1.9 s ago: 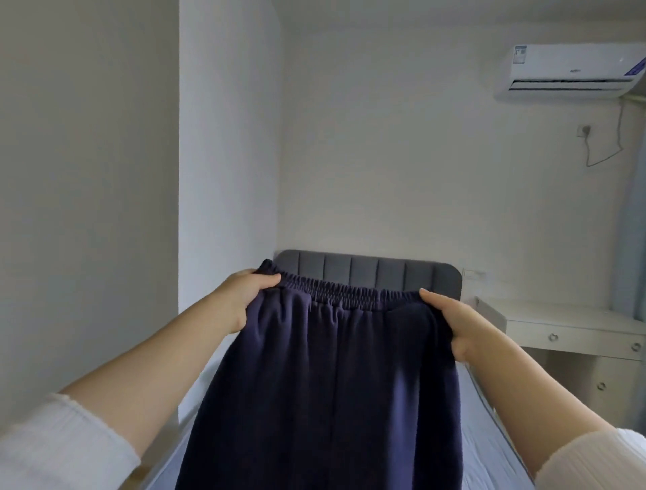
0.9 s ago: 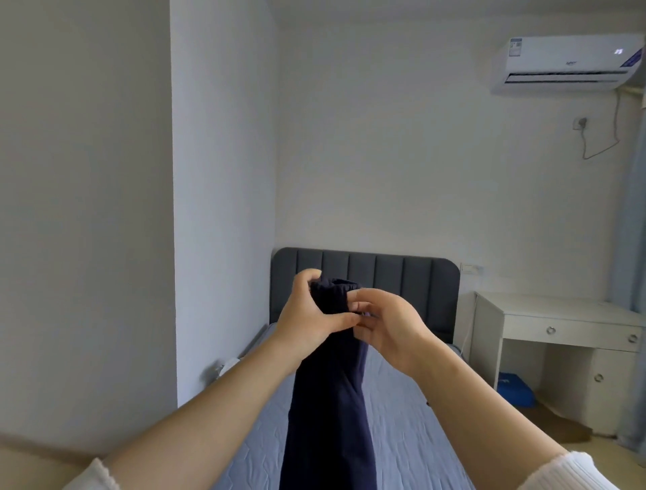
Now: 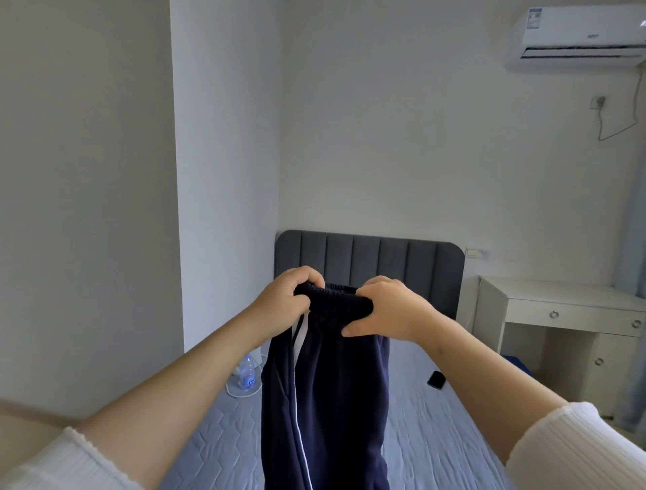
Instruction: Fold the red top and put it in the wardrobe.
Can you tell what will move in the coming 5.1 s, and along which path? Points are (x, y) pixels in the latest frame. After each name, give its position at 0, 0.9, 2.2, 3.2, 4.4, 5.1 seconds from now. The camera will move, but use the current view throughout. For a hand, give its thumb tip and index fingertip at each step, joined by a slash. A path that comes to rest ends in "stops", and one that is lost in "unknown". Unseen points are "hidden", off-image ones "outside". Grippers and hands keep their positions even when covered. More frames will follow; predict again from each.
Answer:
navy track pants with white stripes: (326, 399) (329, 397) (292, 297) outside outside outside
left hand: (300, 300)/(324, 289) (308, 287)/(311, 251) (261, 204)/(260, 192) outside outside outside
right hand: (337, 330)/(355, 319) (354, 302)/(360, 269) (347, 215)/(338, 206) outside outside outside

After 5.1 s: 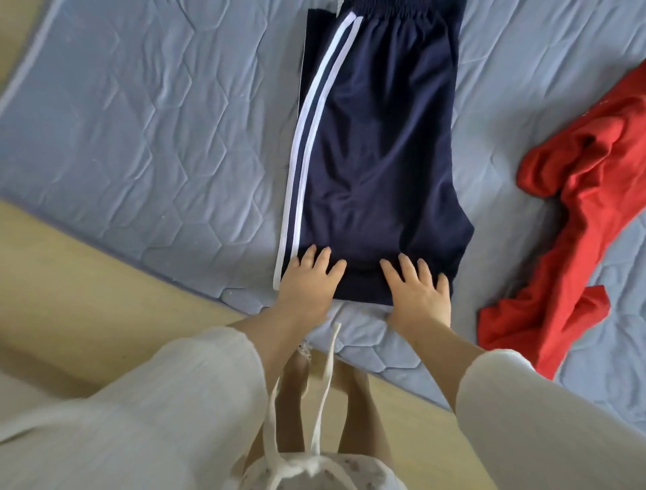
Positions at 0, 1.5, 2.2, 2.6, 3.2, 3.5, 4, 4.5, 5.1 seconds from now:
navy track pants with white stripes: (378, 162) (379, 182) (368, 193) (372, 185) (354, 201) (315, 202) hidden hidden hidden
left hand: (320, 287)/(340, 252) (301, 85)/(344, 44) (305, 185)/(297, 182) (324, 175)/(284, 170) (309, 190)/(306, 209) (255, 156)/(261, 190) unknown
right hand: (392, 302)/(385, 251) (485, 120)/(511, 53) (426, 208)/(448, 197) (410, 196)/(459, 194) (395, 201)/(394, 220) (384, 188)/(373, 201) unknown

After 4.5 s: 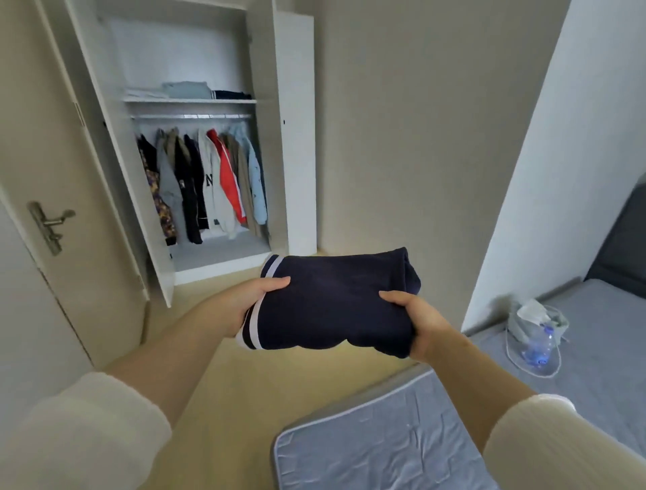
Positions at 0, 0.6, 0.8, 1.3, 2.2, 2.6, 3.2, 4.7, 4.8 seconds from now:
navy track pants with white stripes: (331, 301) (190, 187) (193, 167) (191, 134) (200, 95) (214, 76) (221, 79) (224, 92) (222, 90)
left hand: (293, 282)/(293, 294) (159, 171)/(170, 178) (167, 158)/(173, 165) (169, 130)/(173, 135) (181, 84)/(186, 89) unknown
right hand: (374, 295)/(372, 298) (225, 178)/(223, 187) (224, 157)/(222, 165) (211, 127)/(210, 132) (214, 88)/(213, 90) (229, 71)/(227, 73) (234, 76)/(235, 80) (225, 90)/(228, 88) (225, 89)/(228, 88)

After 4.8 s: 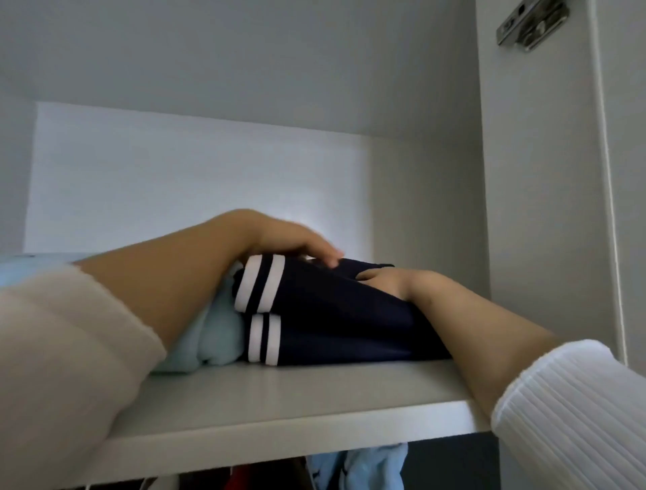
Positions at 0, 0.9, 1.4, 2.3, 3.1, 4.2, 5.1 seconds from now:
navy track pants with white stripes: (328, 295) (347, 303) (341, 311) (219, 393) hidden hidden hidden
left hand: (344, 257)/(340, 266) (351, 313)/(333, 270) (306, 291)/(331, 272) unknown
right hand: (338, 284)/(347, 276) (385, 328)/(394, 295) (389, 367)/(408, 381) unknown

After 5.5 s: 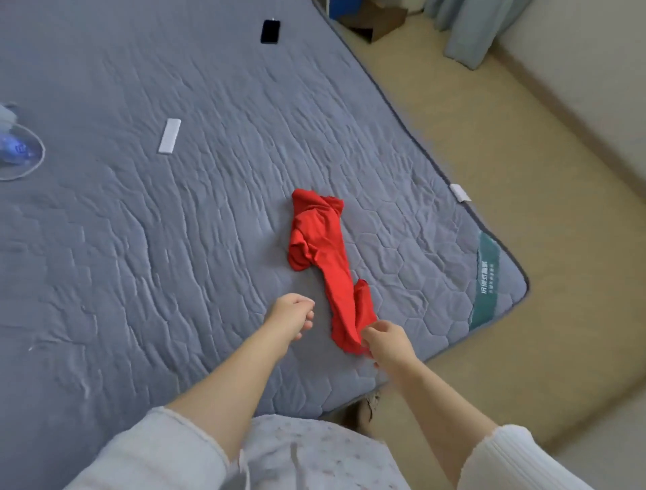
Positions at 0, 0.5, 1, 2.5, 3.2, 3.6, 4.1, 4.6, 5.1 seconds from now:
red polo top: (329, 261) (329, 261) (332, 270) (141, 117) (54, 146) (17, 151) (172, 121) (107, 269) (177, 233)
left hand: (310, 301)/(316, 303) (322, 278)/(328, 277) (313, 254)/(305, 256) outside unknown
right hand: (366, 335)/(360, 338) (354, 276)/(351, 280) (332, 265)/(330, 254) outside unknown

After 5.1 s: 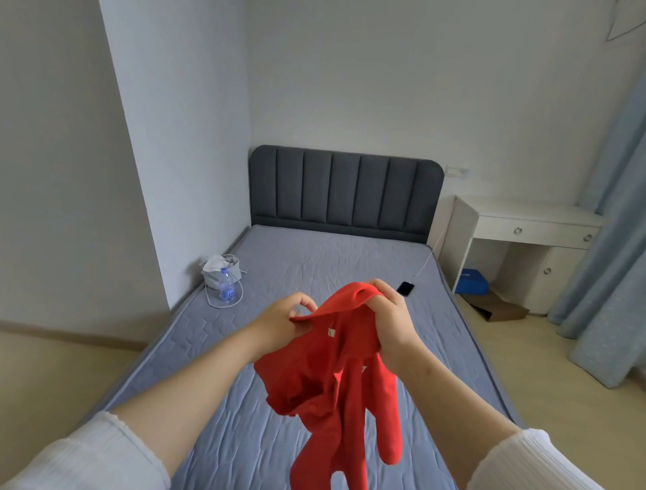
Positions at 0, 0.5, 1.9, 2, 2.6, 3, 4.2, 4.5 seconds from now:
red polo top: (333, 379) (348, 405) outside outside outside outside (279, 478) (280, 489)
left hand: (312, 321)/(316, 318) (323, 361)/(328, 353) (201, 420)/(213, 392) (180, 434)/(187, 417) (202, 454)/(198, 450) (243, 409)/(245, 410) outside outside
right hand: (355, 299)/(351, 300) (403, 296)/(394, 305) (329, 385)/(330, 409) (302, 406)/(306, 429) outside (331, 427)/(325, 428) outside outside

